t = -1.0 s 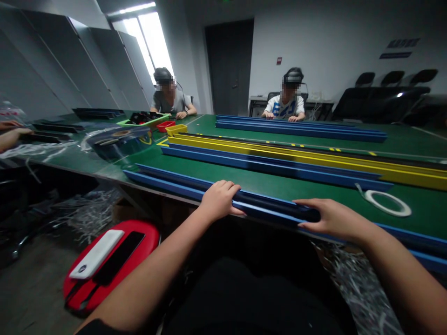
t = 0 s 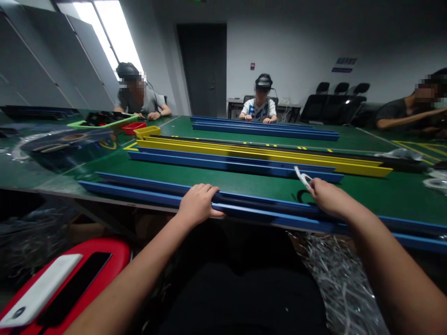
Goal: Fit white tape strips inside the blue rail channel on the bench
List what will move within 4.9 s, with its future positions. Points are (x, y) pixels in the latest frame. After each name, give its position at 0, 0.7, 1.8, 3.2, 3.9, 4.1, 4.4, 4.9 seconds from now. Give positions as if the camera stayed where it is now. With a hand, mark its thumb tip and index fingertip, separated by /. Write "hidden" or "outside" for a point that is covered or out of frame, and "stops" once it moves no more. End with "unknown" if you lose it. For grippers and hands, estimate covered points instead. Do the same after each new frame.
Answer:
long blue channel rail: (260, 208) (289, 215) (328, 220) (349, 220) stops
white tape roll: (306, 182) (254, 189) (284, 194) (260, 196) hidden hidden hidden hidden
left hand: (224, 213)/(220, 191) (213, 206)/(209, 187) (258, 210)/(252, 187) (230, 194)/(231, 194) (183, 185)/(183, 186) (186, 191)/(184, 192) stops
right hand: (308, 188)/(310, 190) (246, 196)/(247, 196) (280, 202)/(278, 197) (256, 205)/(257, 206) (223, 198)/(218, 195) (217, 198)/(220, 197) (219, 198)/(219, 198) (217, 203)/(217, 202)

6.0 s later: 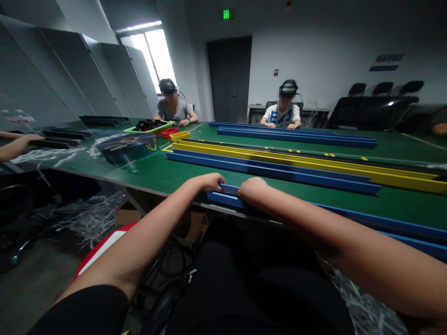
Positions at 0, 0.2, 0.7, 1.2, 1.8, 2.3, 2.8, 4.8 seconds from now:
long blue channel rail: (370, 222) (370, 222) (370, 222) (370, 222) (370, 222) (370, 222) (370, 222) (333, 225)
left hand: (221, 191)/(223, 191) (220, 191)/(222, 190) (221, 191)/(221, 190) (224, 191)/(222, 189) (244, 196)/(246, 193) (250, 197)/(253, 193) (251, 197)/(251, 193) (224, 192)/(223, 191)
right hand: (245, 198)/(244, 198) (257, 193)/(246, 192) (277, 202)/(269, 202) (276, 205)/(272, 205) (276, 206)/(274, 208) unknown

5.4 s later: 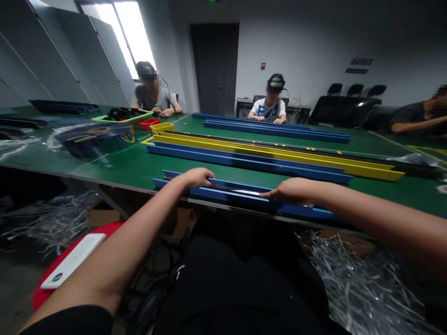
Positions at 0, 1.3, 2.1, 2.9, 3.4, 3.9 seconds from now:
long blue channel rail: (311, 209) (300, 212) (319, 211) stops
left hand: (213, 186)/(211, 184) (223, 188)/(223, 185) (250, 193)/(251, 188) (251, 192)/(250, 188) (261, 194)/(265, 190) (262, 196)/(262, 193)
right hand: (278, 197)/(265, 195) (275, 198)/(264, 197) (297, 198)/(283, 194) (303, 200)/(288, 199) (300, 203)/(295, 204) (298, 203)/(285, 201)

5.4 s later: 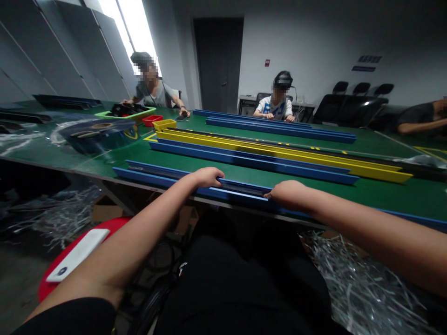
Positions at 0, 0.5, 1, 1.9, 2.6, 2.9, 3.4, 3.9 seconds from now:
white tape roll: hidden hidden hidden hidden (334, 202) (336, 207) (336, 211) (336, 213)
left hand: (222, 186)/(221, 183) (230, 188)/(232, 184) (246, 191)/(249, 186) (247, 191)/(248, 185) (249, 192)/(252, 186) (263, 194)/(266, 190) stops

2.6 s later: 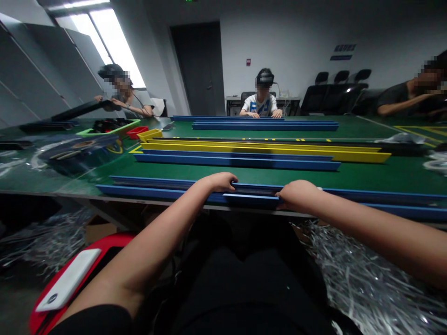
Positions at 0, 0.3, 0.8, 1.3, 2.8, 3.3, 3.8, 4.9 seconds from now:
long blue channel rail: (267, 197) (267, 197) (268, 197) (266, 199) (224, 200) (219, 198) (218, 197) (235, 199)
white tape roll: (313, 190) (315, 194) (316, 199) (316, 200) (260, 199) hidden hidden (300, 192)
left hand: (234, 191)/(238, 185) (248, 191)/(252, 187) (251, 191)/(252, 186) (250, 190)/(252, 186) (211, 193)/(211, 190) (210, 193)/(210, 191) (211, 192)/(211, 190) (239, 195)/(243, 188)
right hand: (279, 208)/(280, 200) (279, 207)/(281, 201) (281, 206)/(279, 198) (280, 205)/(277, 196) (258, 200)/(245, 196) (269, 211)/(261, 200) (269, 210)/(263, 203) (270, 213)/(272, 204)

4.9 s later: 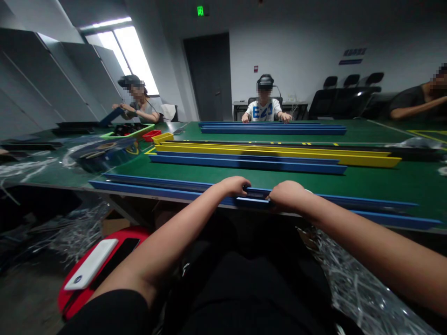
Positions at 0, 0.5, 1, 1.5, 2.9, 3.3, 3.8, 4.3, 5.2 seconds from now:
long blue channel rail: (241, 197) (241, 199) (220, 197) (221, 198) (210, 195) (204, 192) (203, 191) (203, 191) (200, 191)
white tape roll: (303, 193) (299, 193) (294, 194) (288, 195) (309, 191) (308, 192) (295, 198) (307, 201) (320, 199)
left hand: (244, 194)/(249, 188) (248, 195)/(247, 192) (223, 192)/(224, 192) (222, 192)/(224, 190) (223, 192)/(225, 188) (244, 195)/(246, 192) stops
right hand: (274, 211)/(275, 203) (271, 209)/(270, 204) (255, 203)/(244, 192) (271, 187)/(264, 186) (282, 213)/(270, 201) (281, 212)/(273, 203) (288, 204)/(275, 192) (296, 207)/(287, 198) (292, 212)/(293, 206)

